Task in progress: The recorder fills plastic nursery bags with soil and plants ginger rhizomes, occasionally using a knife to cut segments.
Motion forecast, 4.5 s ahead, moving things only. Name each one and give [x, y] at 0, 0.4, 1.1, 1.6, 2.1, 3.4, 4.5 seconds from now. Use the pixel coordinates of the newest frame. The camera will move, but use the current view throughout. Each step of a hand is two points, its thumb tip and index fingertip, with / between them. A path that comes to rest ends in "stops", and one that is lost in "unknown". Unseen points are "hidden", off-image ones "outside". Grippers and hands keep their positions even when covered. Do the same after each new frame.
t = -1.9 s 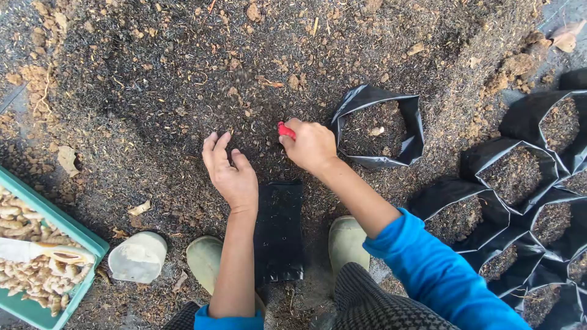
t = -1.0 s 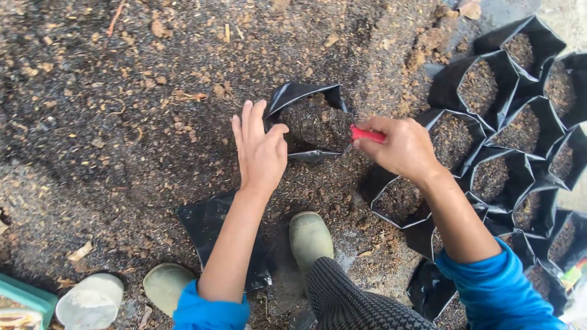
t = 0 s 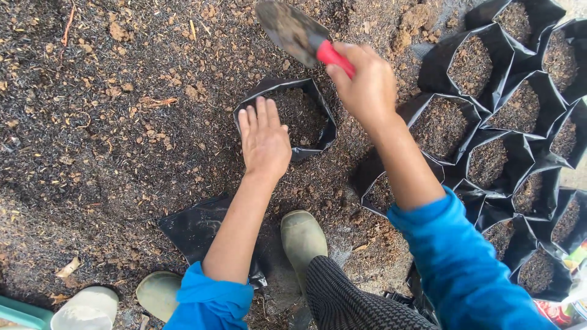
trowel with red handle: [307, 41] [289, 36] stops
soil-filled black nursery bag: [289, 117] [282, 111] [279, 111] [281, 107] [283, 108] [263, 103] [274, 108]
left hand: [285, 126]/[271, 100] [286, 136]/[286, 125] [249, 89]/[234, 87] [241, 101]/[215, 71] [204, 109]/[175, 85] [231, 122]/[229, 74] [226, 115]/[237, 80]
right hand: [331, 67]/[339, 44] [312, 122]/[304, 118] [309, 99]/[310, 85] [280, 163]/[279, 136] [251, 184]/[244, 175] [281, 100]/[265, 90] [328, 114]/[332, 99]

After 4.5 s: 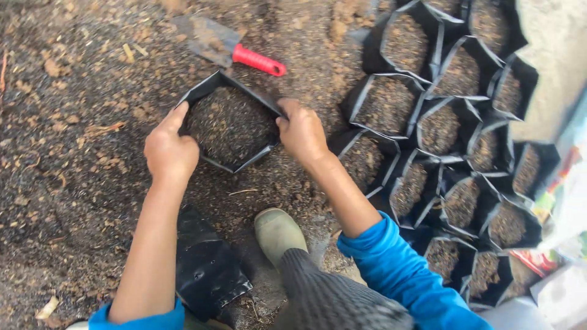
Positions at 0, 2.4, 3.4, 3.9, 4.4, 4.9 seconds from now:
soil-filled black nursery bag: [229, 122] [514, 219] hidden hidden hidden hidden
empty black plastic nursery bag: [206, 264] [206, 264] [206, 264] [196, 246] stops
left hand: [182, 139]/[185, 104] [511, 47]/[517, 35] outside outside outside outside
right hand: [279, 118]/[280, 103] outside outside [175, 222]/[198, 183] [195, 219]/[200, 204] [178, 218]/[197, 213]

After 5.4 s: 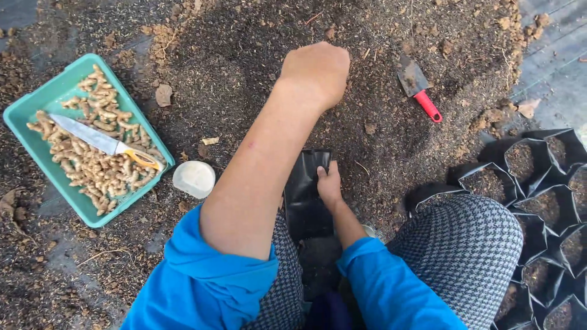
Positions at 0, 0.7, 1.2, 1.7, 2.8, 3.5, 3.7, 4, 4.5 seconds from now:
empty black plastic nursery bag: [307, 192] [308, 188] [311, 190] [316, 180] [424, 61] [437, 91] [424, 87] [456, 87] [446, 68]
left hand: [330, 79]/[334, 76] [320, 160]/[302, 153] [319, 163]/[323, 155] [294, 197]/[300, 189] [353, 62]/[352, 56] [366, 65]/[372, 64] [330, 24]/[337, 28] [347, 104]/[375, 79] [346, 45]/[356, 46]
right hand: [318, 168]/[324, 168] [320, 180]/[313, 167] [318, 182]/[320, 177] [348, 169]/[347, 162] [455, 59]/[468, 53] [470, 65]/[461, 55] [451, 69]/[426, 71] [520, 41]/[493, 56] [498, 50]/[483, 52]

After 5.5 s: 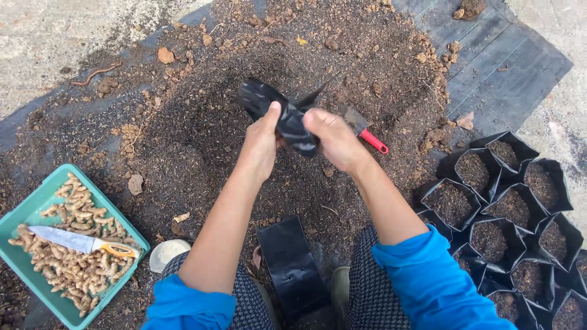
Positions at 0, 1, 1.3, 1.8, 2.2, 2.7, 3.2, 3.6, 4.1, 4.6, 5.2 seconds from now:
empty black plastic nursery bag: [280, 115] [275, 111] [267, 100] [290, 127] [296, 124] [288, 115] [259, 99] [271, 114] [263, 122] [271, 122] [277, 123]
left hand: [277, 103]/[295, 117] [237, 87]/[243, 80] [222, 90]/[235, 87] [299, 115]/[284, 91] [275, 123]/[242, 91] [246, 123]/[248, 91] [227, 91]/[258, 86] [275, 104]/[302, 105] [278, 108]/[274, 102] [279, 104]/[291, 99] [237, 106]/[247, 108]
right hand: [311, 113]/[301, 124] [306, 112]/[312, 120] [303, 114]/[314, 112] [316, 99]/[314, 105] [335, 91]/[326, 96] [330, 115]/[335, 80] [314, 128]/[310, 85] [295, 117]/[294, 113] [288, 125]/[291, 128] [309, 104]/[307, 109] [330, 88]/[317, 98]

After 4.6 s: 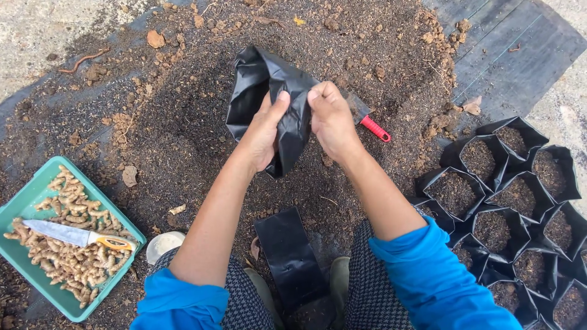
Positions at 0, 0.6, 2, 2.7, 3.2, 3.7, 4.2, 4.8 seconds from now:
empty black plastic nursery bag: [271, 108] [276, 109] [256, 98] [259, 80] [280, 101] [257, 100] [274, 109] [259, 157]
left hand: [278, 89]/[291, 83] [233, 91]/[245, 93] [225, 91]/[195, 87] [184, 87]/[219, 72] [242, 89]/[265, 87] [201, 77]/[233, 68] [259, 118]/[237, 79] [249, 144]/[238, 121]
right hand: [311, 90]/[309, 94] [334, 71]/[320, 83] [296, 114]/[309, 79] [328, 95]/[318, 75] [335, 68]/[331, 57] [320, 80]/[340, 63] [339, 102]/[342, 46] [270, 118]/[267, 110]

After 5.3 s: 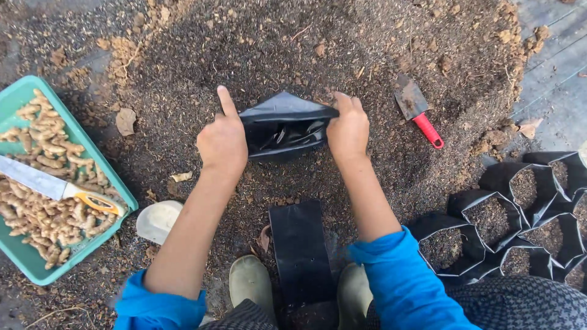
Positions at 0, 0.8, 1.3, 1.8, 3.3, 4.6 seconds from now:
trowel with red handle: [417, 112] [417, 112] [417, 112] [417, 112] [417, 112] [394, 113]
empty black plastic nursery bag: [284, 128] [267, 146] [268, 127] [279, 144] [273, 145] [218, 94]
left hand: [232, 131]/[218, 90] [268, 156]/[280, 134] [265, 156]/[269, 130] [256, 161]/[245, 165] [244, 145]/[252, 115] [206, 136]/[168, 89]
right hand: [337, 119]/[331, 97] [300, 112]/[301, 103] [304, 163]/[300, 161] [322, 142]/[317, 129] [306, 182]/[295, 177] [398, 135]/[411, 125]

